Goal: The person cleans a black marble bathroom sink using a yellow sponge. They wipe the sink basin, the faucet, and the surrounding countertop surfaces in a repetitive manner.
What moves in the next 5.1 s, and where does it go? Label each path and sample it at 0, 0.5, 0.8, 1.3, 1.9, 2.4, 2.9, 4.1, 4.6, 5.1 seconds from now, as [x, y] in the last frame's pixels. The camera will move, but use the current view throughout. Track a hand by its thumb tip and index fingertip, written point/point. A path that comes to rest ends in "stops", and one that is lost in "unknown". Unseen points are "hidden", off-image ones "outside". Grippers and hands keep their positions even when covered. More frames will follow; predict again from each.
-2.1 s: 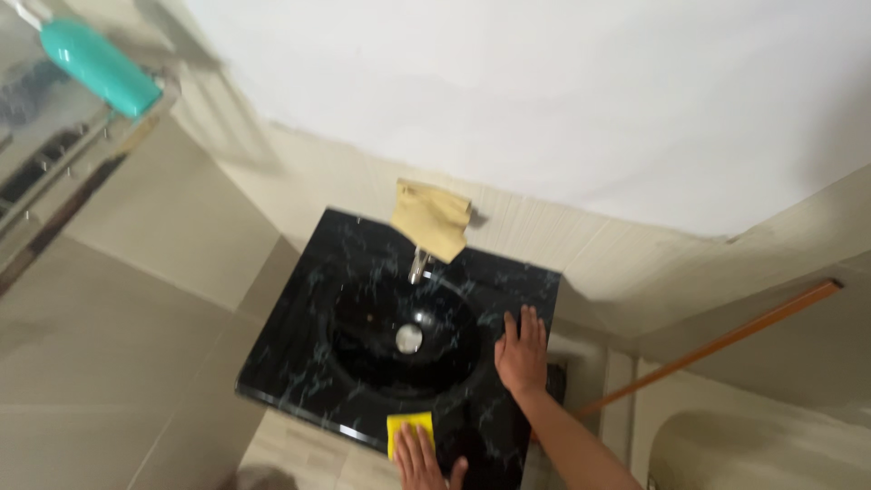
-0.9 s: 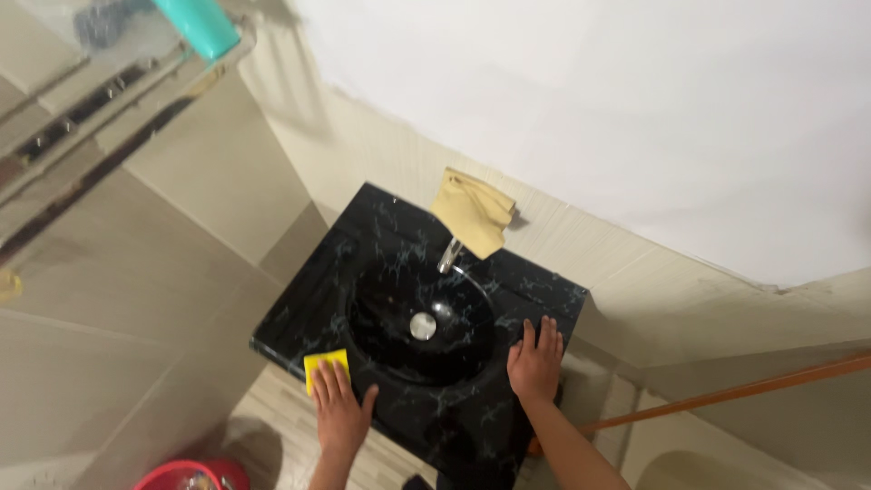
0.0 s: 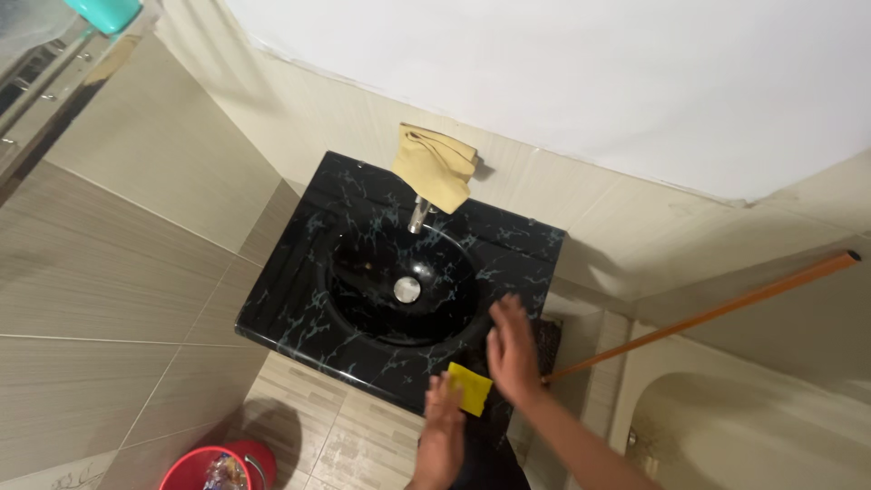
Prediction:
yellow sponge: [467, 389] [522, 293] [493, 371] [503, 270] [491, 211] [545, 236] [553, 239] [468, 366] [406, 358] [405, 372]
left hand: [456, 412]/[455, 380] [400, 363]/[370, 342] [394, 345]/[354, 335] [397, 337]/[366, 325] [399, 340]/[369, 327] [396, 341]/[367, 327] [394, 342]/[366, 327] [487, 393]/[468, 362] [444, 375]/[414, 347] [452, 406]/[420, 367]
right hand: [492, 333]/[494, 306] [489, 330]/[504, 299] [465, 403]/[483, 360] [468, 292]/[495, 257] [456, 235]/[479, 203] [508, 256]/[535, 228] [508, 264]/[541, 233] [443, 408]/[453, 365] [496, 394]/[485, 371] [523, 283]/[546, 284]

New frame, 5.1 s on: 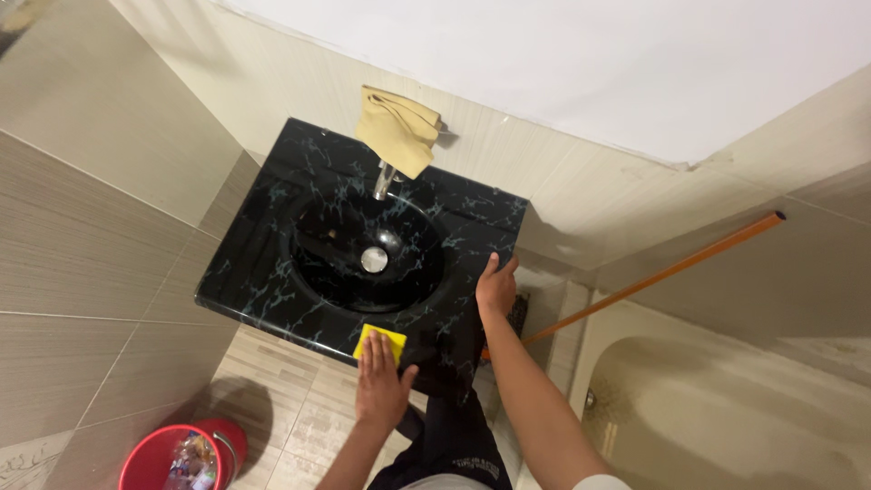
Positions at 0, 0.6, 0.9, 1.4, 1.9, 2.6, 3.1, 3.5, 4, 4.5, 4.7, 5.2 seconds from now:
yellow sponge: [380, 346] [445, 293] [441, 355] [476, 307] [471, 288] [462, 335] [458, 308] [408, 356] [360, 335] [281, 298] [332, 307] [240, 276]
left hand: [426, 376]/[395, 340] [465, 325]/[448, 291] [440, 381]/[448, 355] [408, 363]/[377, 327] [407, 371]/[377, 332] [406, 366]/[379, 328] [410, 354]/[390, 331] [431, 368]/[411, 344] [403, 348]/[362, 323] [326, 288]/[283, 285] [375, 309]/[331, 296] [276, 265]/[237, 268]
right hand: [493, 256]/[516, 257] [495, 267]/[514, 255] [453, 357]/[443, 329] [441, 326]/[459, 285] [452, 304]/[463, 271] [441, 379]/[447, 337] [438, 340]/[446, 306] [405, 396]/[398, 369] [486, 278]/[507, 254] [482, 244]/[515, 233] stops

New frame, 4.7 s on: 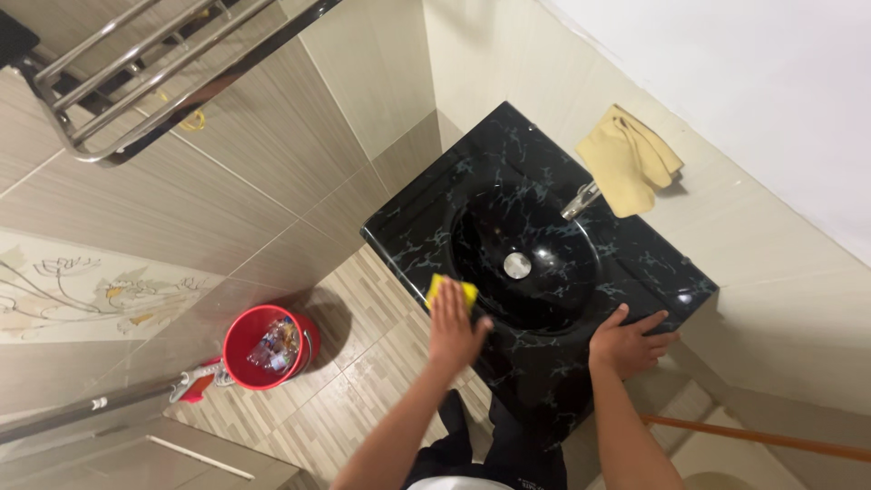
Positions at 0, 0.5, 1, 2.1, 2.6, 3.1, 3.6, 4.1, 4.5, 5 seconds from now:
yellow sponge: [450, 294] [381, 219] [444, 285] [415, 208] [421, 238] [510, 167] [515, 129] [554, 175] [606, 245] [623, 234]
left hand: [489, 318]/[453, 283] [417, 226]/[382, 210] [485, 304]/[444, 275] [458, 226]/[420, 198] [466, 250]/[424, 223] [531, 197]/[514, 157] [527, 149]/[518, 121] [549, 209]/[564, 178] [600, 263]/[611, 234] [585, 302]/[592, 271]

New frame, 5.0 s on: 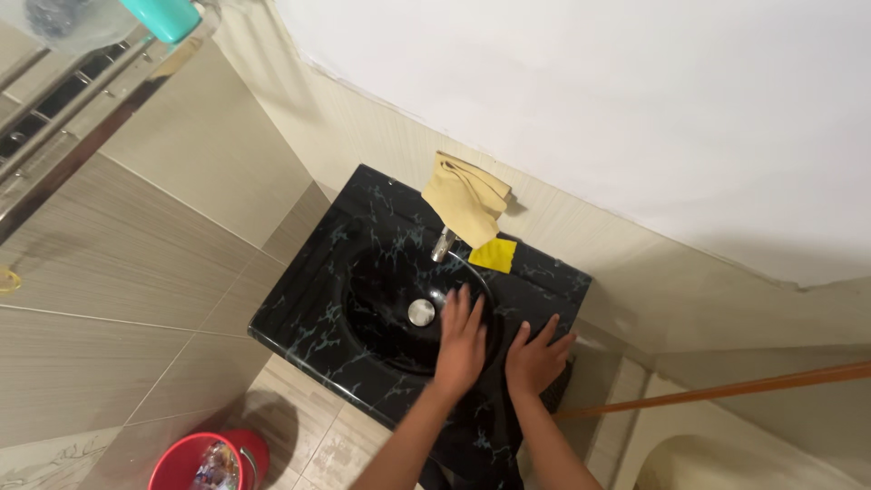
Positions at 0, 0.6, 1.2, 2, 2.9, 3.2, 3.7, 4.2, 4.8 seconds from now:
yellow sponge: [493, 255] [511, 288] [562, 325] [503, 388] [460, 471] [477, 460] [408, 395] [482, 453] [477, 441]
left hand: [480, 328]/[476, 297] [443, 438]/[410, 384] [439, 436]/[408, 380] [415, 415]/[404, 377] [415, 420]/[401, 377] [430, 418]/[424, 391] [440, 413]/[418, 373] outside/[494, 432] [502, 474]/[484, 417]
right hand: [524, 320]/[558, 313] [475, 304]/[501, 272] [516, 340]/[545, 306] [457, 398]/[484, 362] outside/[451, 453] [465, 478]/[467, 446] [507, 438]/[501, 416] [536, 348]/[559, 352] [537, 361]/[551, 374]

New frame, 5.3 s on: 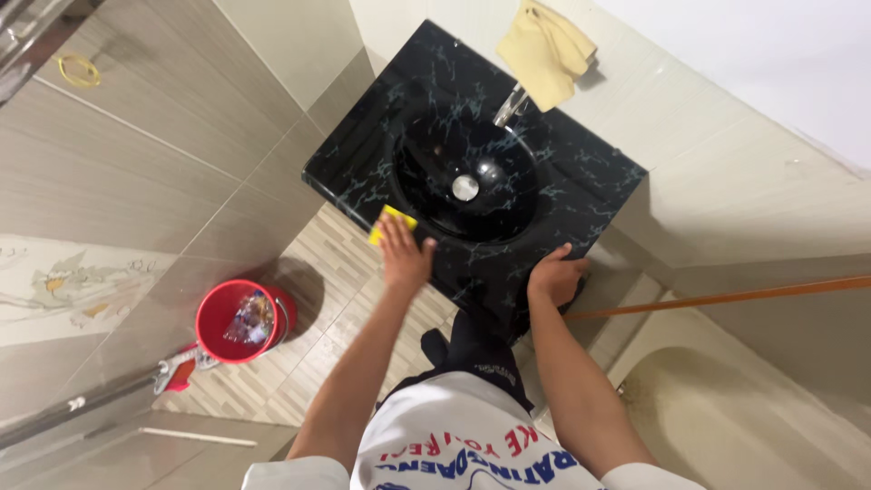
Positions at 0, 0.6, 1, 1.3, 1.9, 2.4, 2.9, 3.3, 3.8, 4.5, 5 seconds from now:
yellow sponge: [392, 227] [358, 203] [455, 282] [347, 199] [350, 197] [394, 232] [333, 173] [411, 217] [383, 186] [358, 159] [315, 156]
left hand: [434, 242]/[399, 218] [398, 213]/[361, 196] [497, 320]/[467, 276] [394, 205]/[353, 187] [384, 203]/[359, 193] [434, 235]/[393, 222] [382, 176]/[344, 169] [458, 240]/[425, 211] [430, 204]/[393, 179] [411, 175]/[373, 152] [372, 165]/[330, 148]

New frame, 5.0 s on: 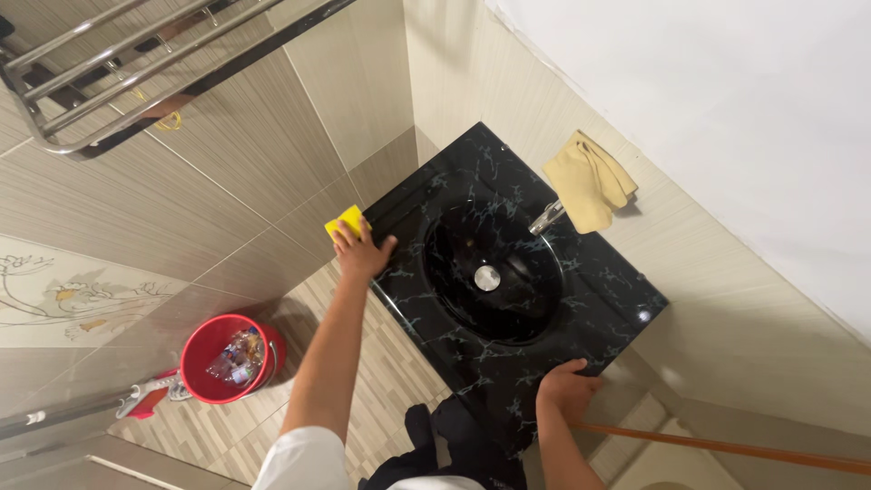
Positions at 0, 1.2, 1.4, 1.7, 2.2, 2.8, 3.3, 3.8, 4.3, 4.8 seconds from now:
yellow sponge: [347, 226] [476, 370] [432, 321] [385, 285] [393, 308] [492, 410] [474, 363] [543, 386] [474, 415] [539, 368]
left hand: [400, 244]/[363, 220] [507, 412]/[486, 360] [473, 360]/[449, 319] [432, 310]/[399, 281] [443, 339]/[407, 303] [507, 469]/[505, 411] [482, 407]/[485, 365] [393, 393]/[399, 377] [385, 402]/[388, 387] [422, 390]/[423, 368]
right hand: [582, 361]/[592, 384] [586, 364]/[592, 386] [587, 364]/[592, 386] [588, 366]/[591, 388] [587, 368]/[590, 388] [582, 374]/[593, 390] [500, 405]/[527, 384] [499, 390]/[541, 375] [434, 446]/[464, 402] [488, 385]/[527, 360]

